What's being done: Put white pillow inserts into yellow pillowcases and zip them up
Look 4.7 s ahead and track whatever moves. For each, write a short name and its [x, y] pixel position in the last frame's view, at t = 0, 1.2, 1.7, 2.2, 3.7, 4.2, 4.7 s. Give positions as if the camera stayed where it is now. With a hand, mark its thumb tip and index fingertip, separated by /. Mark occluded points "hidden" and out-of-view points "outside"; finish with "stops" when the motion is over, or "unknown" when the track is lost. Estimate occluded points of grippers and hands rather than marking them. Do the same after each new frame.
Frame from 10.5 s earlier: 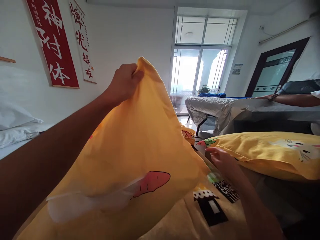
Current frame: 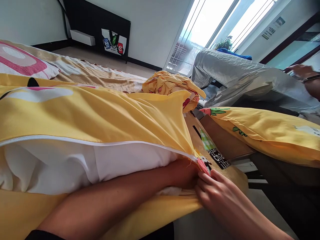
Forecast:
white pillow insert: [85, 163] [84, 164] [84, 164] [85, 165] hidden [84, 159] [86, 155]
left hand: [201, 178]/[198, 179] [186, 169]/[189, 165] unknown
right hand: [206, 189]/[199, 192] [205, 186]/[205, 197] [205, 183]/[207, 195] [205, 187]/[200, 196] [212, 188]/[212, 203] [211, 189]/[207, 199] [207, 181]/[205, 189]

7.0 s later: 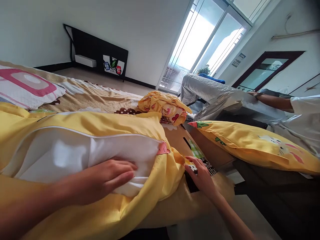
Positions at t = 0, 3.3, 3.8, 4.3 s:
yellow rabbit-print pillowcase: [93, 190] [89, 182] [91, 182] [93, 179]
white pillow insert: [85, 155] [101, 134] [101, 135] [100, 137]
left hand: [131, 176]/[135, 178] [87, 229]/[90, 197] unknown
right hand: [187, 165]/[186, 159] [178, 168]/[177, 170] [185, 166]/[180, 170] [173, 161]/[171, 163]

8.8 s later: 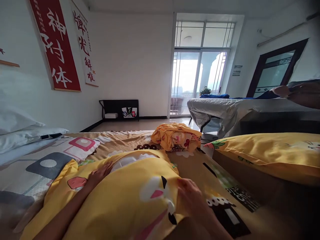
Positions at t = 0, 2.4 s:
yellow rabbit-print pillowcase: [118, 197] [134, 194]
white pillow insert: [130, 160] [116, 182]
left hand: [110, 173]/[113, 165] [173, 181]/[174, 181]
right hand: [180, 184]/[179, 180] [179, 157]/[175, 156]

